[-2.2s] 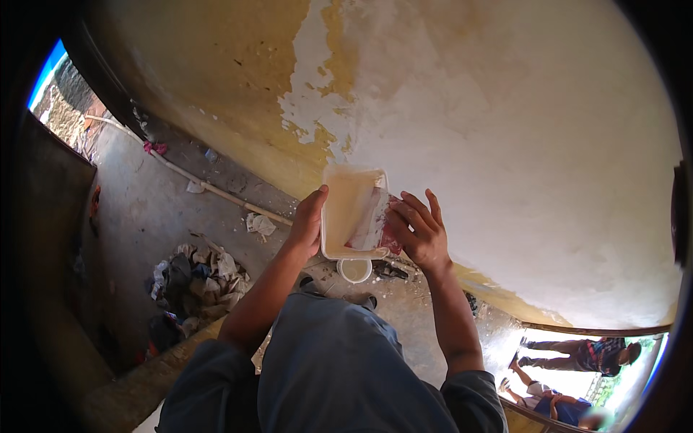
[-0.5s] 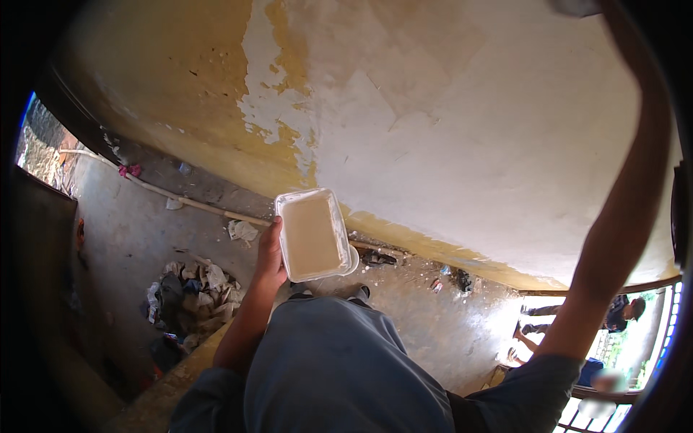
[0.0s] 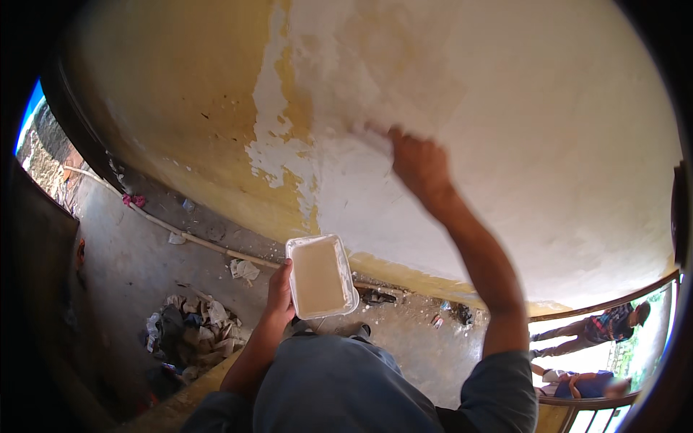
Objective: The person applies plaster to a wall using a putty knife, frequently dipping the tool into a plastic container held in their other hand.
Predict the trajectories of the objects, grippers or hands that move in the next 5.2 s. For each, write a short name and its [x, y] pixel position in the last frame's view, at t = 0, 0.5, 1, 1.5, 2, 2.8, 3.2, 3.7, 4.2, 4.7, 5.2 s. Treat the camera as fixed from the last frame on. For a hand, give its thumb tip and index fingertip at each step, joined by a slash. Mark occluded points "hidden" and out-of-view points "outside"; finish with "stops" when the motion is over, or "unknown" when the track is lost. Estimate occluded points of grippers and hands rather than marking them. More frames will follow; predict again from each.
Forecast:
rectangular plastic plaster container: [321, 277] [320, 276] [318, 272] [317, 269] [321, 268] [325, 273] [325, 274] [335, 274] stops
red putty knife: [376, 134] [369, 105] [458, 173] [474, 159] [396, 209] [435, 54] [503, 147] [611, 47] [341, 283] [338, 276] [343, 270]
left hand: [290, 259]/[306, 259] [288, 259]/[304, 259] [288, 256]/[305, 256] [289, 249]/[305, 250] [294, 246]/[311, 248] [298, 250]/[315, 253] [298, 253]/[314, 255] [307, 252]/[321, 253] [307, 247]/[323, 251] [313, 249]/[329, 252] [312, 244]/[328, 248]
right hand: [410, 143]/[407, 129] [385, 118]/[393, 113] [456, 187]/[459, 179] [474, 179]/[480, 175] [407, 220]/[406, 215] [444, 68]/[450, 78] [504, 160]/[506, 162] [601, 51]/[605, 50] [366, 287]/[358, 274] [355, 277]/[344, 265] [361, 271]/[355, 259]

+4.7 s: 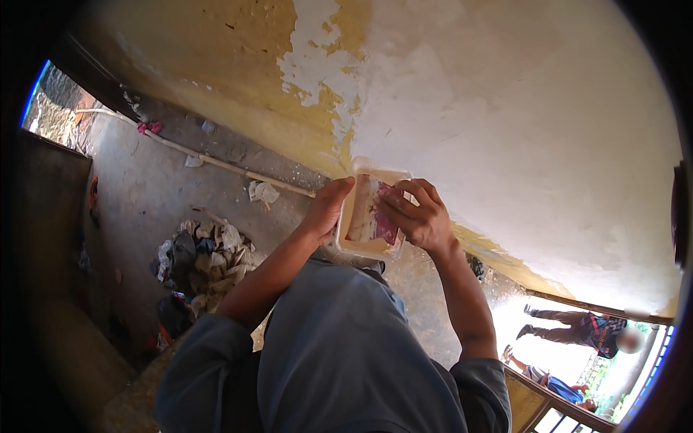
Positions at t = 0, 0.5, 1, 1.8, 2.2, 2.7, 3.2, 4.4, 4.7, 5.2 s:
rectangular plastic plaster container: [370, 212] [369, 209] [376, 188] [346, 202] [334, 203] [335, 208] [337, 207] [338, 209] [342, 215] [350, 224]
red putty knife: [375, 212] [381, 206] [404, 187] [585, 70] [418, 141] [484, 86] hidden [474, 145] [432, 86] [453, 132]
left hand: [349, 178]/[366, 183] [348, 172]/[365, 178] [352, 153]/[369, 160] [317, 175]/[336, 179] [302, 181]/[319, 181] [304, 185]/[322, 187] [304, 186]/[322, 185] [306, 183]/[325, 185] [313, 190]/[332, 190] [317, 205]/[335, 202]
right hand: [393, 216]/[383, 201] [400, 210]/[397, 196] [425, 198]/[428, 184] [594, 78]/[583, 65] [433, 162]/[431, 159] [516, 107]/[512, 102] unknown

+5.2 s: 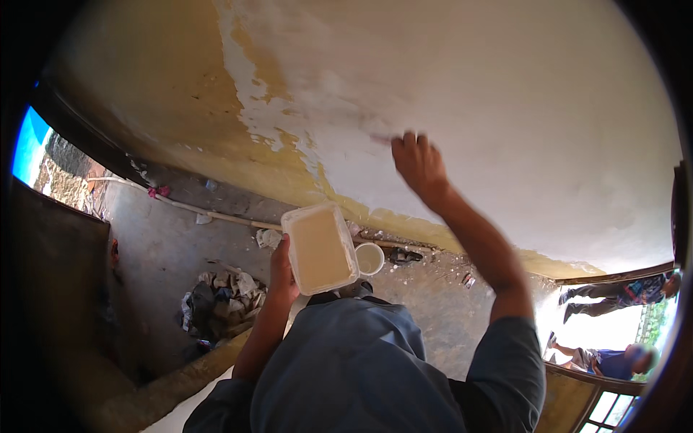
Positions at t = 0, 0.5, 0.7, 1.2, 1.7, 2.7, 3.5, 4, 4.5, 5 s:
rectangular plastic plaster container: [319, 249] [319, 258] [316, 246] [300, 229] [295, 234] [303, 224] [318, 219] [321, 213] [315, 196] [301, 203]
red putty knife: [386, 140] [376, 95] [370, 67] [378, 159] [409, 120] [356, 89] [323, 218] [318, 212] [330, 184] [349, 37]
left hand: [284, 236]/[304, 232] [282, 250]/[300, 242] [282, 236]/[299, 231] [268, 210]/[287, 210] [268, 214]/[285, 215] [274, 205]/[292, 205] [291, 195]/[310, 197] [295, 188]/[313, 192] [286, 173]/[304, 177] [274, 184]/[294, 185]

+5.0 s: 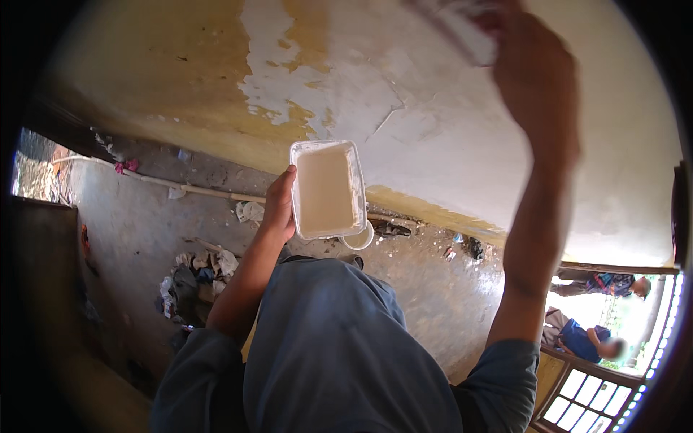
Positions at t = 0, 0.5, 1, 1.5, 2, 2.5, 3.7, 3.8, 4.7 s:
rectangular plastic plaster container: [327, 189] [317, 202] [323, 203] [325, 212] [321, 216] [315, 216] [314, 227] [315, 225] [324, 212]
red putty knife: [466, 26] [362, 160] [420, 91] [379, 98] [384, 83] [402, 109] [394, 131] [363, 96] [359, 94]
left hand: [296, 166]/[316, 166] [281, 182]/[300, 181] [285, 182]/[305, 182] [292, 188]/[311, 188] [290, 192]/[311, 194] [282, 194]/[301, 192] [281, 206]/[299, 205] [281, 203]/[301, 203] [294, 186]/[315, 188]
right hand: [503, 44]/[486, 24] [375, 178]/[369, 169] [452, 105]/[449, 94] [409, 117]/[407, 108] [407, 115]/[411, 106] [418, 133]/[420, 121] [398, 157]/[398, 148] [367, 125]/[369, 117] [385, 112]/[384, 102]

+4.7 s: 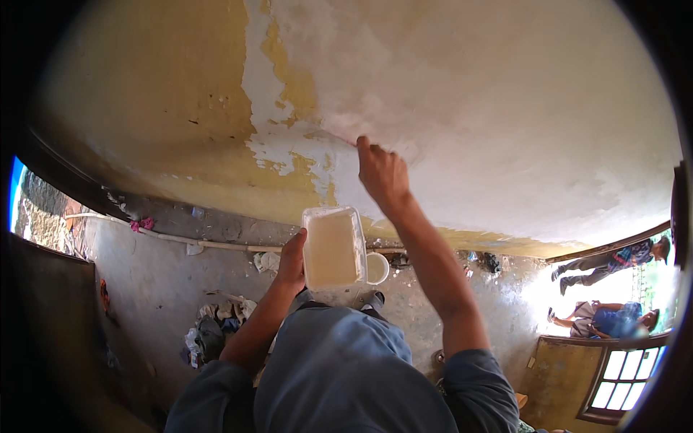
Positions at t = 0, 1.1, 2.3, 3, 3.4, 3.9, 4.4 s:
rectangular plastic plaster container: [334, 248] [337, 251] [353, 241] [346, 234] [338, 235] [332, 242] [332, 245]
red putty knife: [344, 140] [393, 159] [353, 240] [372, 207] [365, 135] [401, 116] [388, 151]
left hand: [303, 229]/[322, 229] [308, 232]/[325, 232] [324, 218]/[342, 219] [315, 211]/[332, 212] [305, 217]/[325, 216] [299, 225]/[317, 223] [303, 228]/[322, 226]
right hand: [368, 151]/[366, 142] [410, 169]/[414, 167] [372, 245]/[359, 234] [390, 216]/[390, 202] [388, 157]/[384, 148] [434, 124]/[427, 119] [413, 165]/[407, 158]

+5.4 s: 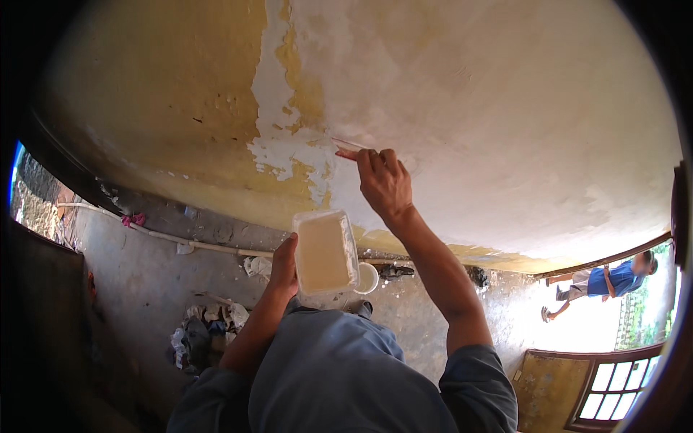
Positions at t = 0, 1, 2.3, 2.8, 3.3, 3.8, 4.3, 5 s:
rectangular plastic plaster container: [325, 252] [325, 254] [292, 254] [307, 252] [334, 242] [344, 241] [345, 240] [341, 229]
red putty knife: [350, 149] [408, 181] [351, 200] [408, 162] [392, 197] [350, 236] [345, 236] [359, 223]
left hand: [295, 235]/[312, 235] [298, 236]/[317, 235] [260, 239]/[276, 236] [276, 232]/[292, 231] [305, 223]/[322, 224] [316, 215]/[336, 216] [318, 213]/[335, 215] [312, 208]/[328, 210]
right hand: [373, 159]/[367, 156] [420, 198]/[423, 190] [351, 203]/[349, 202] [396, 179]/[391, 179] [403, 210]/[401, 202] [372, 245]/[360, 235] [366, 245]/[355, 235] [380, 238]/[374, 227]

